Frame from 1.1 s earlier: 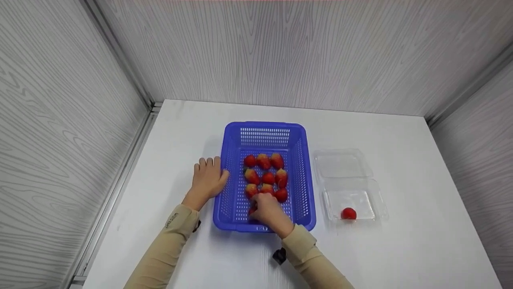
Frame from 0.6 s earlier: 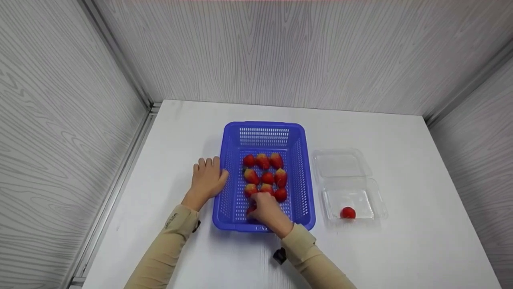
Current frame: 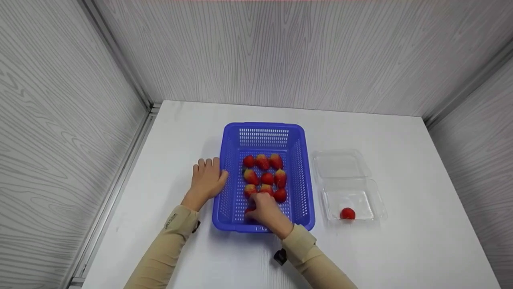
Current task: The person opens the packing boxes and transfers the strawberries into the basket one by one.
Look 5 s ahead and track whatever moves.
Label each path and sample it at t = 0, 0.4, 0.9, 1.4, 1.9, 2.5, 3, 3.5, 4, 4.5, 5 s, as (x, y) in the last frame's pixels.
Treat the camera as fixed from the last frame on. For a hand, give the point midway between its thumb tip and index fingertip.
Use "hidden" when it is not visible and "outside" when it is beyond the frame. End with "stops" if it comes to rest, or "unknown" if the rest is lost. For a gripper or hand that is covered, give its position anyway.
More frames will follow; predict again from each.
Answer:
small round red fruit: (347, 214) (347, 214) (347, 214) (347, 214) (347, 214) (347, 214) (343, 212) (340, 208) (344, 203) (348, 191) (342, 174)
right hand: (244, 205) (245, 201) (267, 185) (319, 174) (353, 197) (348, 207) (340, 208) (334, 204) (337, 199) (342, 187) (337, 170)

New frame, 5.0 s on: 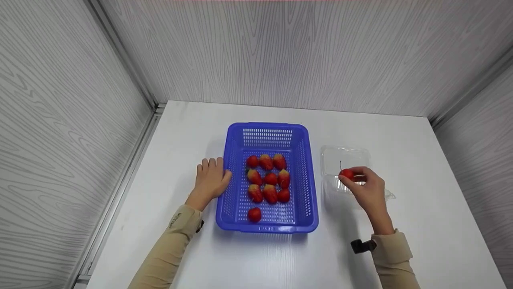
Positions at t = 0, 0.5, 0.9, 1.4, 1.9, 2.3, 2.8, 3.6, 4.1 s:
small round red fruit: (346, 175) (313, 176) (287, 189) (278, 203) (270, 217) stops
clear plastic clamshell box: (353, 180) (354, 183) (354, 183) (354, 183) (354, 183) (354, 183) (354, 183) (354, 183) (344, 188)
left hand: (221, 164) (222, 164) (221, 164) (221, 164) (222, 164) (222, 164) (223, 164) (221, 163) (222, 176)
right hand: (341, 170) (305, 171) (280, 185) (265, 202) (263, 204) (264, 199) (308, 186) (329, 190) (336, 212)

